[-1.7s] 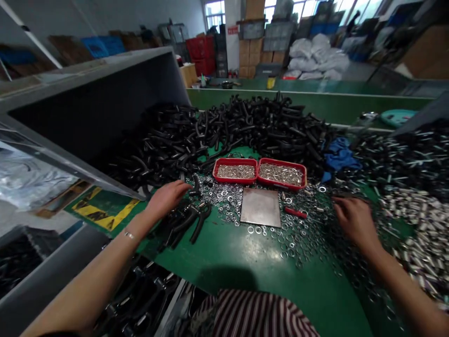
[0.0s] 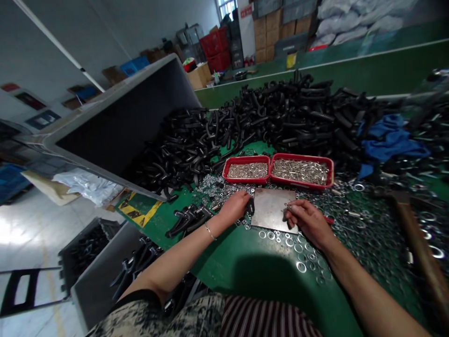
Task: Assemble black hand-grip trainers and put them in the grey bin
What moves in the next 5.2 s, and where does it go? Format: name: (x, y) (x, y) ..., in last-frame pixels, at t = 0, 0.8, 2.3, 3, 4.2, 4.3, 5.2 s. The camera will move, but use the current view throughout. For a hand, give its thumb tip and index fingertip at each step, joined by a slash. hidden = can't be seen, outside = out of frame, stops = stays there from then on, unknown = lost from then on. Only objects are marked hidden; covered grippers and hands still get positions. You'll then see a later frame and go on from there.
short black grip handle: (250, 206) (257, 211) (275, 210) (269, 195) (278, 208) (277, 207) (269, 203)
silver coil spring: (287, 213) (290, 212) (293, 195) (272, 179) (276, 188) (275, 190) (265, 179)
left hand: (242, 202)/(248, 200) (271, 203)/(270, 201) (282, 204)/(282, 192) (275, 182)/(277, 187) (279, 190)/(281, 194) (280, 192)/(283, 194) (271, 180)/(273, 188)
right hand: (294, 207)/(292, 206) (296, 205)/(295, 203) (293, 193)/(295, 191) (357, 187)/(356, 192) (281, 204)/(287, 201) (282, 203)/(287, 203) (397, 167)/(410, 176)

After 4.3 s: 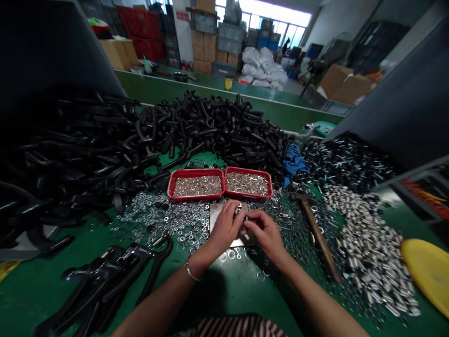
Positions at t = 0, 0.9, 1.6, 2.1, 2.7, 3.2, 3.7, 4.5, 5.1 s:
short black grip handle: (243, 227) (233, 224) (234, 228) (235, 230) (239, 227) (238, 229) (240, 226) (231, 228) (225, 229)
silver coil spring: (239, 209) (226, 199) (229, 199) (232, 200) (238, 203) (240, 211) (235, 208) (236, 214) (237, 218)
adjusting screw with black knob: hidden (305, 188) (252, 216) (248, 218) (247, 219) (246, 220) (246, 222) (238, 229) (232, 235)
left hand: (245, 211)/(247, 212) (234, 198)/(235, 206) (238, 202)/(239, 208) (238, 203)/(239, 208) (240, 208)/(237, 213) (242, 210)/(242, 210) (238, 209)/(238, 210) (246, 215)/(241, 210) (238, 180)/(236, 181)
right hand: (247, 222)/(249, 220) (303, 180)/(308, 186) (256, 220)/(256, 213) (249, 224)/(249, 218) (240, 224)/(242, 228) (245, 220)/(241, 240) (241, 225)/(244, 232) (269, 238)/(261, 237) (311, 221)/(312, 214)

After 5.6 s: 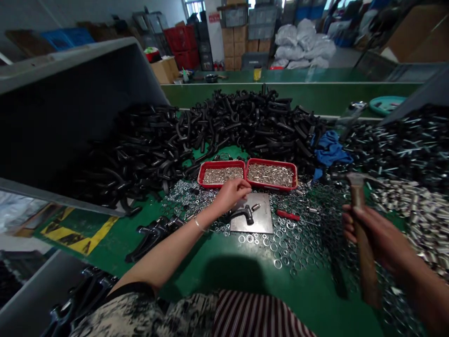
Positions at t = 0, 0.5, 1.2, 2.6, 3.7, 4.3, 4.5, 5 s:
wooden-handled hammer: (363, 233) (304, 232) (311, 225) (335, 229) stops
short black grip handle: (243, 213) (248, 216) (245, 216) hidden (244, 236) (253, 231) (257, 239) (254, 233)
long hooked black grip handle: hidden hidden hidden hidden (267, 229) (264, 227) (264, 230) (258, 225)
left hand: (251, 188)/(252, 189) (250, 204)/(246, 206) (253, 224)/(244, 196) (215, 148)/(216, 150) (257, 202)/(256, 208) (253, 209)/(252, 207) (256, 215)/(254, 212) (258, 210)/(254, 207)
right hand: (349, 208)/(339, 214) (289, 224)/(284, 219) (291, 214)/(293, 222) unknown

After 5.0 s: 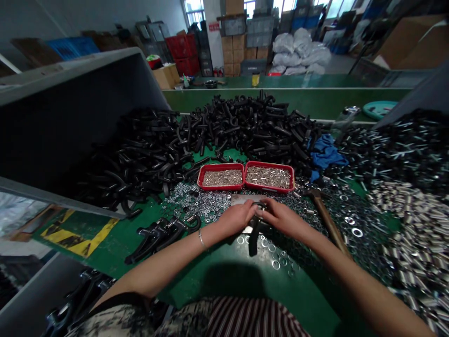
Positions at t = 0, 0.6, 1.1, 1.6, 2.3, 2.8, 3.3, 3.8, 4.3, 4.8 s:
wooden-handled hammer: (333, 230) (333, 230) (333, 230) (333, 230) (333, 230) (333, 230) (333, 230) (333, 230) (337, 216) (293, 223)
short black grip handle: (253, 234) (248, 228) (248, 228) (248, 228) (248, 228) (248, 228) (249, 229) (257, 224) stops
long hooked black grip handle: (256, 226) (245, 210) (245, 210) (245, 210) (245, 210) (245, 210) (252, 205) (247, 205) (249, 211) (248, 210)
left hand: (256, 211)/(253, 209) (258, 172)/(257, 174) (260, 173)/(261, 171) (258, 173)/(262, 173) (250, 191)/(249, 193) (249, 208)/(247, 211) (253, 208)/(255, 211) (257, 222)/(253, 219) (254, 228)/(255, 220) (251, 227)/(254, 215)
right hand: (261, 210)/(260, 206) (265, 174)/(267, 175) (267, 169)/(265, 170) (272, 200)/(272, 202) (263, 215)/(263, 215) (268, 207)/(268, 207) (262, 200)/(263, 203) (264, 204)/(264, 204) (324, 207)/(330, 207) (281, 217)/(279, 216)

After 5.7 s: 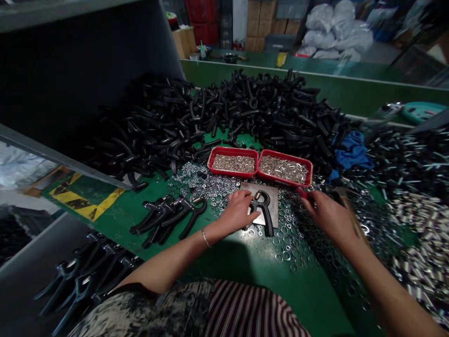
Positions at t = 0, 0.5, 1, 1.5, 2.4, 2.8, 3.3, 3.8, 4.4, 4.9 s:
small red-handled screwdriver: (304, 195) (279, 188) (272, 196) (288, 177) (303, 193) (308, 198) stops
left hand: (259, 213)/(255, 198) (260, 214)/(255, 198) (259, 213)/(256, 199) (259, 211)/(255, 198) (224, 161)/(224, 161) (226, 158)/(226, 158) (233, 179)/(234, 178) (238, 200)/(238, 201) (256, 202)/(254, 202) (255, 203)/(252, 204)
right hand: (301, 200)/(306, 201) (273, 188)/(275, 190) (263, 196)/(266, 195) (279, 181)/(271, 185) (244, 164)/(245, 166) (244, 159)/(243, 161) (271, 197)/(273, 199) (258, 204)/(257, 205) (285, 207)/(280, 201) (351, 220)/(352, 216)

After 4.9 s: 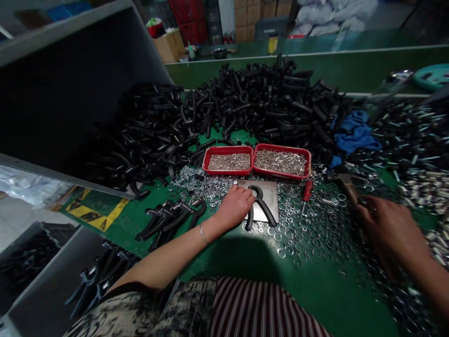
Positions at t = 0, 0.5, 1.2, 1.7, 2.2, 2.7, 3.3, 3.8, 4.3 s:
wooden-handled hammer: (367, 225) (336, 221) (277, 213) (296, 223) (308, 237) (314, 236) (313, 233) (287, 199) (275, 204)
left hand: (252, 200)/(249, 202) (235, 173)/(236, 172) (223, 157)/(225, 156) (235, 179)/(235, 175) (251, 188)/(251, 187) (250, 183)/(251, 185) (253, 188)/(252, 188) (254, 213)/(254, 203) (257, 217)/(248, 207)

